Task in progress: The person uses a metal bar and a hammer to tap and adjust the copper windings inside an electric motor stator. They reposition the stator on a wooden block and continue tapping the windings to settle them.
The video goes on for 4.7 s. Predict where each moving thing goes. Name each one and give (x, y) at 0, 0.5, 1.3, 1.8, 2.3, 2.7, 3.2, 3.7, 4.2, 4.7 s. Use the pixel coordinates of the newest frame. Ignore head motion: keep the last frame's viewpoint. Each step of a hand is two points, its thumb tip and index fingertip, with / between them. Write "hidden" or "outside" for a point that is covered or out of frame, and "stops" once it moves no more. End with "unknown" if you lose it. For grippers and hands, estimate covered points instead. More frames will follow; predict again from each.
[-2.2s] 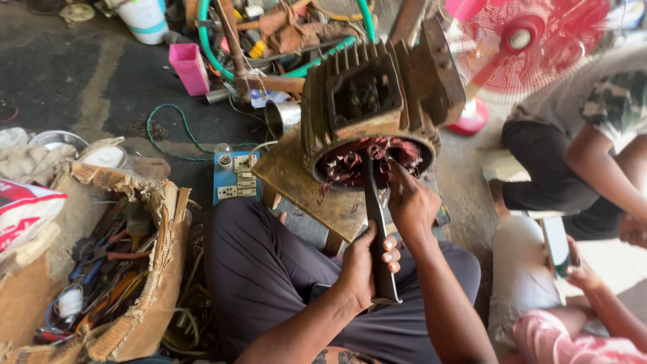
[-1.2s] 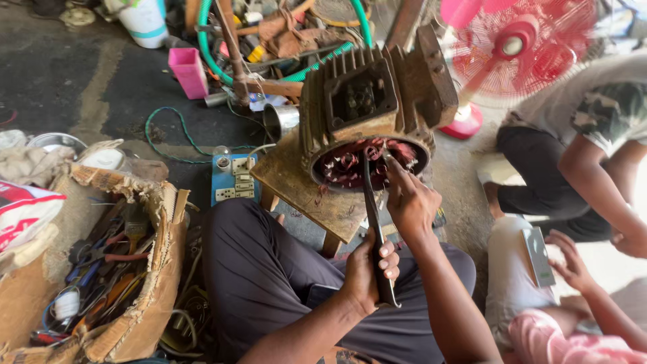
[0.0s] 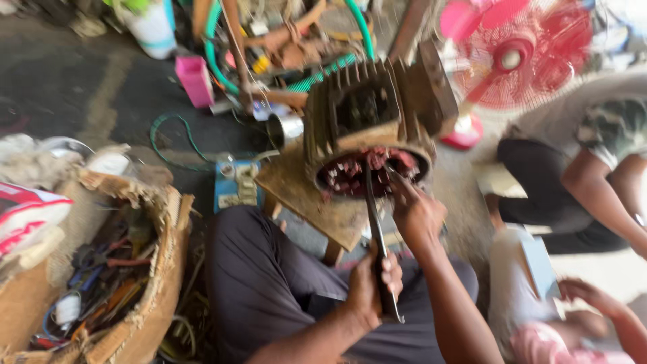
left hand: (375, 234)/(386, 259) (375, 249)/(386, 265) (375, 238)/(386, 248) (371, 247)/(384, 262) (373, 243)/(384, 256) (372, 246)/(383, 262) (375, 243)/(390, 255) (373, 241)/(384, 257) (371, 242)/(381, 255) (372, 249)/(384, 265)
right hand: (394, 184)/(392, 172) (392, 196)/(389, 183) (392, 190)/(388, 178) (401, 188)/(401, 172) (402, 190)/(402, 177) (395, 189)/(395, 174) (402, 190)/(400, 176) (410, 203)/(410, 187) (399, 199)/(399, 184) (405, 196)/(403, 182)

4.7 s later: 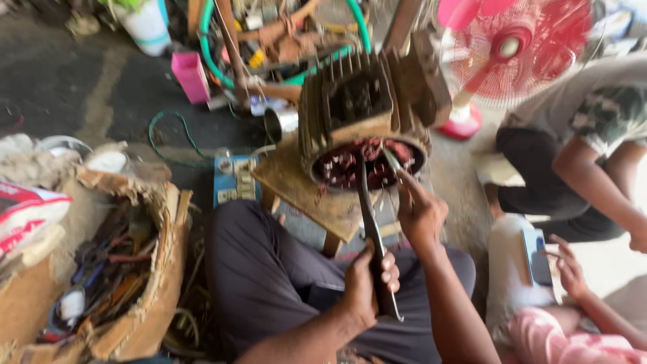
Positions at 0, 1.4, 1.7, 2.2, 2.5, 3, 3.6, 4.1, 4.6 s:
long flat dark metal bar: (373, 237) (371, 240) (377, 245) (370, 243) (370, 247) (368, 232) (372, 230) (369, 229) (368, 220)
short shiny steel rod: (395, 167) (375, 172) (392, 176) (372, 178) (372, 176) (391, 174) (393, 184) (387, 168) (371, 171)
left hand: (370, 242)/(382, 258) (369, 244)/(380, 260) (372, 246)/(383, 262) (366, 240)/(381, 255) (366, 245)/(377, 258) (362, 230)/(372, 242) (368, 229)/(378, 242) (364, 226)/(376, 234) (365, 213)/(376, 224)
right hand: (402, 188)/(401, 175) (386, 202)/(386, 188) (399, 202)/(401, 186) (383, 207)/(384, 194) (384, 205)/(384, 190) (397, 198)/(398, 184) (400, 210)/(403, 195) (392, 186)/(393, 172) (384, 195)/(379, 177)

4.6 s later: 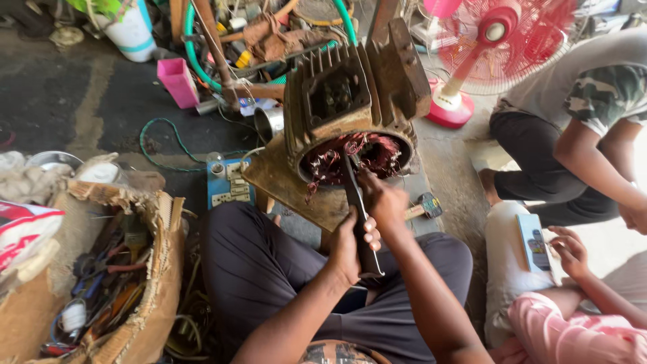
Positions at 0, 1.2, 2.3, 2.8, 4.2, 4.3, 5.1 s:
long flat dark metal bar: (358, 214) (357, 222) (352, 213) (356, 213) (356, 223) (357, 214) (351, 203)
short shiny steel rod: (358, 167) (381, 164) (368, 162) (364, 164) (369, 164) (361, 157) (369, 160)
left hand: (355, 208)/(366, 217) (354, 217)/(364, 228) (345, 200)/(362, 211) (351, 203)/(362, 209) (351, 213)/(361, 224) (352, 209)/(363, 219) (347, 195)/(360, 204)
right hand: (373, 189)/(366, 171) (390, 190)/(390, 176) (370, 175)/(372, 163) (366, 171)/(366, 159) (368, 170)/(370, 159) (367, 174)/(367, 161) (367, 172)/(368, 167)

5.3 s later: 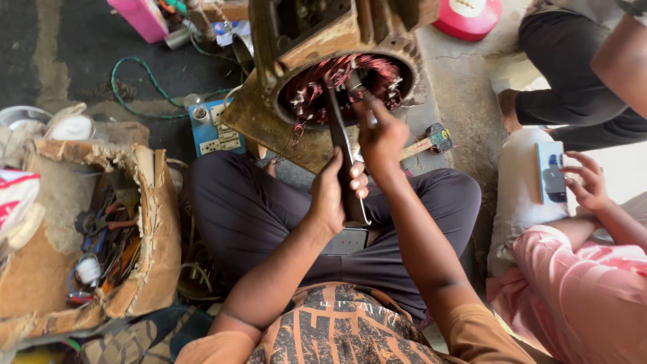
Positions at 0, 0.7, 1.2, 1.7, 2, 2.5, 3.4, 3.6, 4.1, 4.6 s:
long flat dark metal bar: (343, 152) (346, 168) (346, 170) (350, 179) (342, 173) (356, 170) (358, 168) (358, 173) (365, 162) (366, 158)
short shiny steel rod: (359, 93) (355, 113) (358, 109) (360, 100) (365, 105) (368, 106) (349, 104) (372, 100) (386, 102) (367, 91)
left hand: (338, 147)/(352, 154) (337, 149)/(354, 160) (340, 168)/(352, 180) (346, 178)/(360, 194) (337, 169)/(348, 182) (352, 168)/(363, 181) (351, 157)/(366, 166) (353, 162)/(369, 185) (357, 154)/(370, 167) (356, 144)/(369, 156)
right hand: (363, 104)/(365, 91) (355, 122)/(356, 113) (357, 121)/(357, 108) (366, 121)/(367, 105) (370, 125)/(375, 110) (374, 125)/(380, 110) (364, 128)/(360, 101) (384, 125)/(386, 100) (396, 125)/(405, 106) (377, 106)/(375, 86)

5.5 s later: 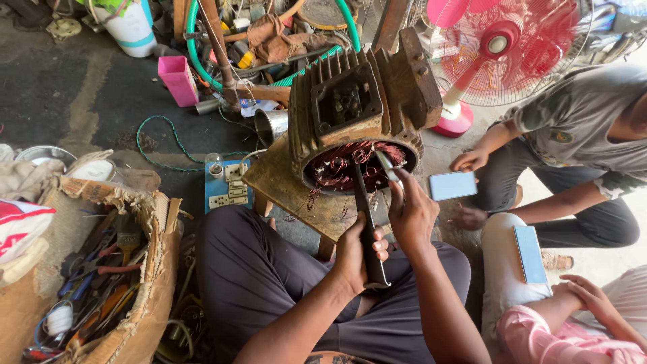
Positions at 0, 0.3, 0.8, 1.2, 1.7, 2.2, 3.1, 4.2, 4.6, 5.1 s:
long flat dark metal bar: (366, 222) (370, 217) (377, 222) (377, 235) (378, 225) (379, 233) (383, 236) (396, 290) (364, 312) (345, 334)
short shiny steel rod: (387, 168) (374, 167) (382, 162) (367, 181) (395, 175) (382, 177) (396, 219) (397, 255) (342, 284) (324, 323)
left hand: (360, 213)/(370, 227) (361, 207)/(373, 222) (360, 207)/(373, 217) (359, 220)/(370, 233) (358, 209)/(369, 221) (359, 215)/(371, 224) (359, 219)/(370, 235) (364, 300)/(366, 318) (290, 256)/(294, 275) (275, 220)/(281, 239)
right hand: (394, 182)/(396, 170) (381, 187)/(375, 175) (385, 179)/(384, 166) (375, 194)/(371, 181) (395, 195)/(403, 179) (386, 194)/(387, 174) (393, 233)/(419, 219) (370, 284)/(392, 288) (340, 314)/(348, 307) (346, 346)/(338, 323)

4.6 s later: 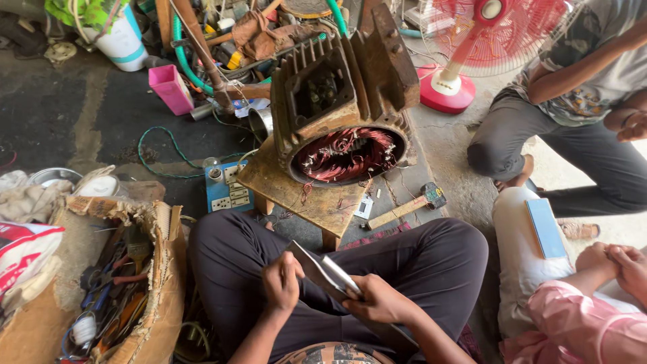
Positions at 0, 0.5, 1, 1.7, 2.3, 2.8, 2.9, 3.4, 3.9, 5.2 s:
finned electric motor stator with copper windings: (342, 99) (342, 99) (342, 99) (351, 97) (346, 106) (355, 108) (358, 109) (357, 116) (362, 127) (339, 108)
long flat dark metal bar: (349, 301) (341, 325) (346, 319) (367, 279) stops
short shiny steel rod: (341, 276) (330, 316) (318, 311) (359, 254) (437, 134) (389, 199) (393, 200) (377, 228) stops
left hand: (288, 254)/(296, 272) (267, 220)/(276, 238) (335, 93)/(313, 59) (324, 108)/(320, 58) (260, 100)/(283, 90) (302, 159)/(288, 133) (306, 162)/(290, 135) (323, 186)/(296, 136) (333, 185)/(293, 145) (304, 139)/(285, 109)
right hand: (346, 306)/(352, 299) (356, 337)/(347, 315) (343, 321)/(340, 311) (367, 265)/(377, 259) (406, 130)/(421, 114) (397, 209)/(398, 214) (390, 213)/(392, 214) (375, 198)/(394, 164) (397, 188)/(410, 177) (392, 139)/(395, 95)

